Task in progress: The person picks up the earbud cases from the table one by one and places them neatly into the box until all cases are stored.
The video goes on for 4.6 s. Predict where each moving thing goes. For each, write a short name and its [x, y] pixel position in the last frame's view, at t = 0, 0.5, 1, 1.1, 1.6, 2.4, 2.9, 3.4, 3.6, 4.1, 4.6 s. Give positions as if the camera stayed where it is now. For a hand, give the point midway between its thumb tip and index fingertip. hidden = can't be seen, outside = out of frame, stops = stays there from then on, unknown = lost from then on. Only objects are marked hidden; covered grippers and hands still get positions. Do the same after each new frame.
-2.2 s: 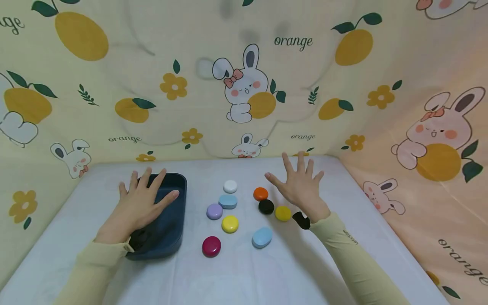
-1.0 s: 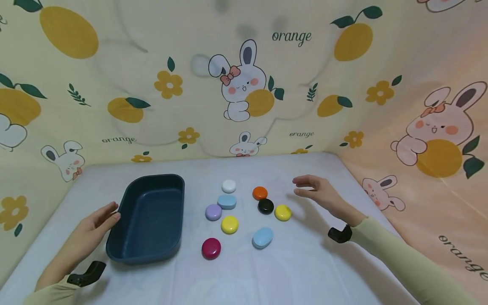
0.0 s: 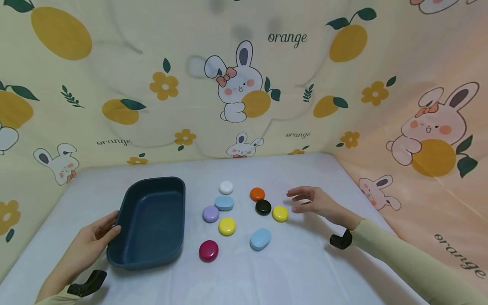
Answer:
yellow round earbud case: [280, 213] [280, 213] [280, 213] [280, 213] [280, 214] [281, 212] [268, 204] [240, 204] [218, 205] [169, 207] [157, 219]
right hand: [294, 201] [288, 210] [284, 212] [284, 212] [283, 212] [283, 211] [271, 205] [242, 203] [221, 205] [174, 208] [161, 218]

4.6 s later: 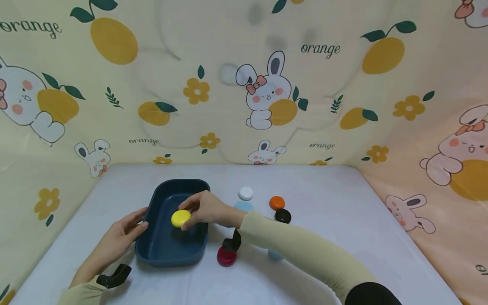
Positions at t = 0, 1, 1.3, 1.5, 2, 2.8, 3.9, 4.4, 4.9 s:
right hand: [184, 218] [223, 202] [244, 202] [253, 206] [246, 228] [231, 243] [228, 251] stops

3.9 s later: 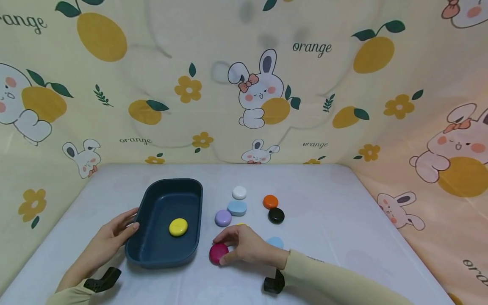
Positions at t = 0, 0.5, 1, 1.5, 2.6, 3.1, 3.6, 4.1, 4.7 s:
magenta round earbud case: [219, 253] [219, 253] [219, 254] [218, 233] [181, 207] [176, 206] [180, 208] stops
right hand: [221, 251] [222, 252] [221, 252] [221, 233] [184, 206] [180, 205] [190, 191] [226, 184] [269, 210]

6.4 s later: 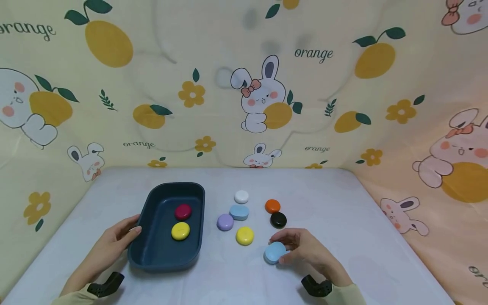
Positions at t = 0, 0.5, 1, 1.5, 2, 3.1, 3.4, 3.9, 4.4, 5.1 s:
light blue oval earbud case: [274, 252] [274, 253] [275, 246] [270, 237] [245, 226] [177, 206] [170, 216] [166, 220] [155, 233] [155, 233]
right hand: [279, 248] [280, 250] [281, 244] [274, 236] [251, 225] [183, 205] [175, 215] [172, 219] [184, 199] [240, 201]

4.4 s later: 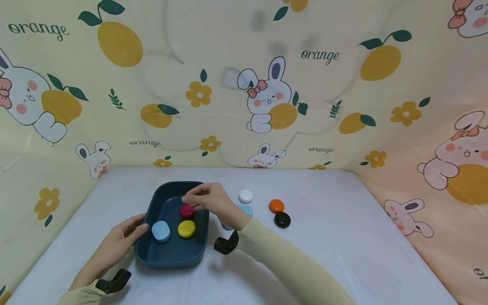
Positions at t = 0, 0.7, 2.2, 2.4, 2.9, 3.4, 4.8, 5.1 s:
yellow round earbud case: [249, 235] [249, 235] [249, 235] [248, 234] [249, 235] [247, 223] [184, 215] [180, 216]
right hand: [190, 197] [245, 200] [251, 230] [251, 231] [252, 235] [250, 225] [187, 214] [183, 216]

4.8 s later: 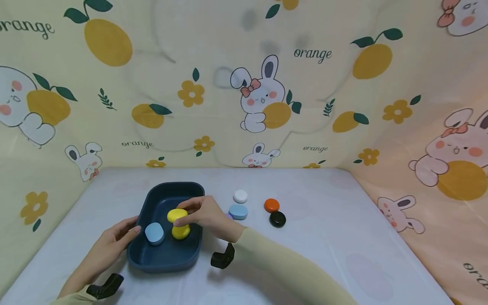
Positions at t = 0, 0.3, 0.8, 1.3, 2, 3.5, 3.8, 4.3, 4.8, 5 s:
yellow round earbud case: [178, 216] [174, 217] [172, 215] [170, 224] stops
right hand: [181, 215] [177, 217] [175, 215] [183, 203] [223, 185] [230, 213] [226, 216] [221, 217] [221, 223] [222, 223]

